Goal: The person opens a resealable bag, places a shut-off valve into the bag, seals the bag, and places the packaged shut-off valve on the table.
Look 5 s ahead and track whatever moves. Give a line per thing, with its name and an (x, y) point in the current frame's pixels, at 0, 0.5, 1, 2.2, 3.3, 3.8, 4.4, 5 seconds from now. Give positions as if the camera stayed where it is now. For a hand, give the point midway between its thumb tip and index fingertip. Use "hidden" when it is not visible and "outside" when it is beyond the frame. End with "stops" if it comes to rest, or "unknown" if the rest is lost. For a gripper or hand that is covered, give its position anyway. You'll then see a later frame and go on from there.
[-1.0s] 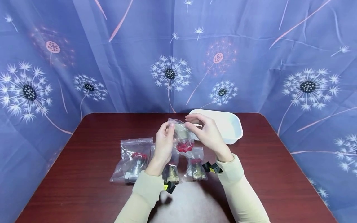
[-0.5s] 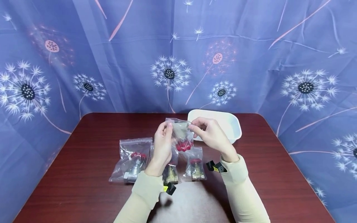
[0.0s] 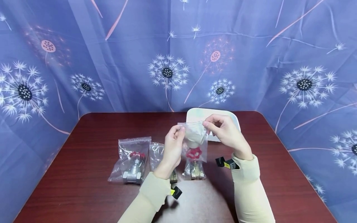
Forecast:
clear resealable bag containing a red-handled shut-off valve: (194, 142) (208, 139) (207, 143) (208, 146) stops
left hand: (186, 127) (199, 131) (197, 134) (201, 135) stops
right hand: (205, 126) (220, 127) (221, 132) (202, 135) (203, 137) (204, 137) (207, 138) (216, 139)

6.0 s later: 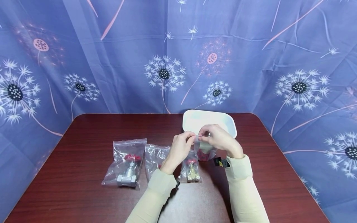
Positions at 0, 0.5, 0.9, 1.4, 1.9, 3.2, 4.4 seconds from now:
right hand: (201, 139) (203, 139) (205, 139) (206, 139) (208, 139) (211, 141) (216, 141)

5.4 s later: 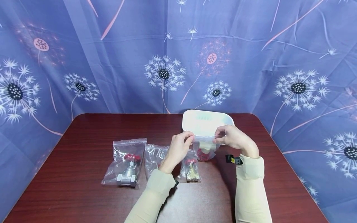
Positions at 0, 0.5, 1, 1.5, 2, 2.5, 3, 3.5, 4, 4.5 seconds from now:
clear resealable bag containing a red-handled shut-off valve: (205, 148) (205, 147) (205, 148) (205, 147) (205, 147) (205, 147) (205, 147) (206, 146) (206, 147) (211, 153)
left hand: (196, 137) (196, 137) (196, 137) (196, 137) (196, 137) (195, 137) (195, 136) (198, 138) (198, 145) (203, 141)

